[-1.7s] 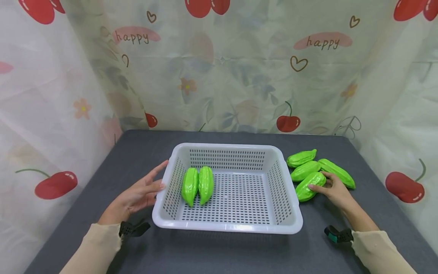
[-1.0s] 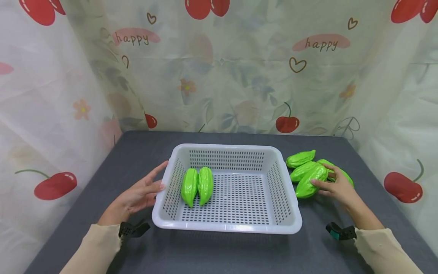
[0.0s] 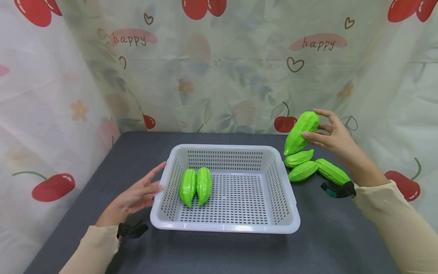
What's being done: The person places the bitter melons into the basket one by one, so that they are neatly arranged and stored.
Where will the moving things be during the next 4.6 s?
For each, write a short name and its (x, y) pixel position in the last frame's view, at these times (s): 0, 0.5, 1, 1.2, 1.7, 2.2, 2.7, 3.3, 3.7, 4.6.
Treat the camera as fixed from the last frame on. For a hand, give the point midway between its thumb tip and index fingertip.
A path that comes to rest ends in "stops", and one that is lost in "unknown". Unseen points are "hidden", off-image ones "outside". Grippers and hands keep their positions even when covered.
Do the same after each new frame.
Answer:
green bitter melon: (302, 132) (266, 134) (238, 149) (232, 157) (223, 175) (220, 181) stops
right hand: (305, 122) (270, 123) (240, 136) (232, 145) (221, 162) (218, 169) stops

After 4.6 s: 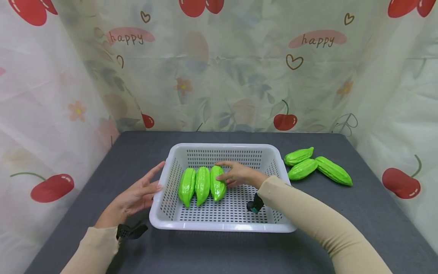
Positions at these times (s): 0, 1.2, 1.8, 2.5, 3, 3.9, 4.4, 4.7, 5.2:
right hand: (216, 170) (216, 170) (217, 167) (230, 147) (261, 118) (329, 114) (336, 137) (335, 148) (331, 159)

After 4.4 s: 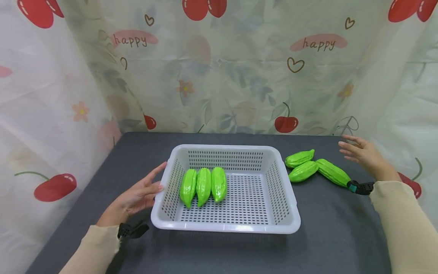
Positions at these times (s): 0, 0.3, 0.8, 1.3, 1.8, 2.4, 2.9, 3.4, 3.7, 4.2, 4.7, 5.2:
green bitter melon: (334, 173) (334, 173) (334, 173) (334, 173) (335, 173) (335, 173) (335, 172) (339, 169) (340, 162) (332, 153) (322, 144) (310, 139)
right hand: (336, 139) (336, 150) (332, 161) (327, 164) (325, 165) (325, 166) (326, 166) (332, 161) (334, 156) (327, 148) (319, 140) (309, 134)

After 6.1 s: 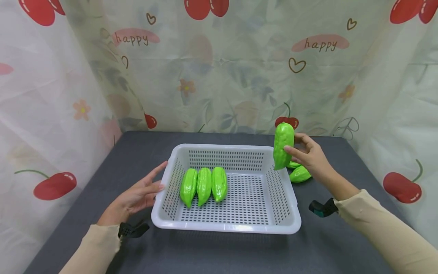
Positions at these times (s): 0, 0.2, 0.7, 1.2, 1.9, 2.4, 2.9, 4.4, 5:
green bitter melon: (283, 146) (277, 149) (265, 155) (252, 155) (241, 161) (240, 171) (239, 179) (234, 185) (234, 185)
right hand: (284, 142) (278, 143) (266, 143) (253, 142) (242, 148) (240, 156) (237, 164) (233, 169) (233, 169)

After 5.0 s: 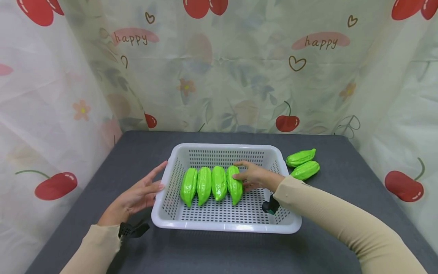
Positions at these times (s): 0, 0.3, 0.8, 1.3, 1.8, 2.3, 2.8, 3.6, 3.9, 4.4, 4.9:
right hand: (233, 169) (233, 169) (233, 169) (233, 168) (237, 163) (244, 145) (266, 132) (309, 133) (316, 140) (320, 149) (316, 156)

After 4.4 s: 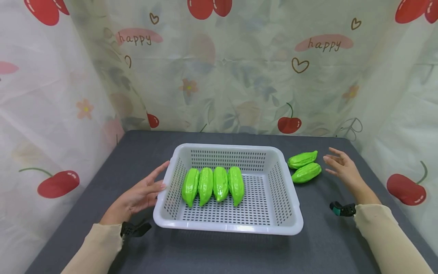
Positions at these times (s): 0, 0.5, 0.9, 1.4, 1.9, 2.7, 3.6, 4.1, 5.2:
green bitter melon: (307, 173) (307, 173) (307, 173) (306, 173) (307, 172) (312, 172) (315, 163) (315, 155) (308, 146)
right hand: (322, 151) (318, 158) (314, 160) (310, 163) (310, 163) (312, 161) (314, 151) (319, 142) (313, 138)

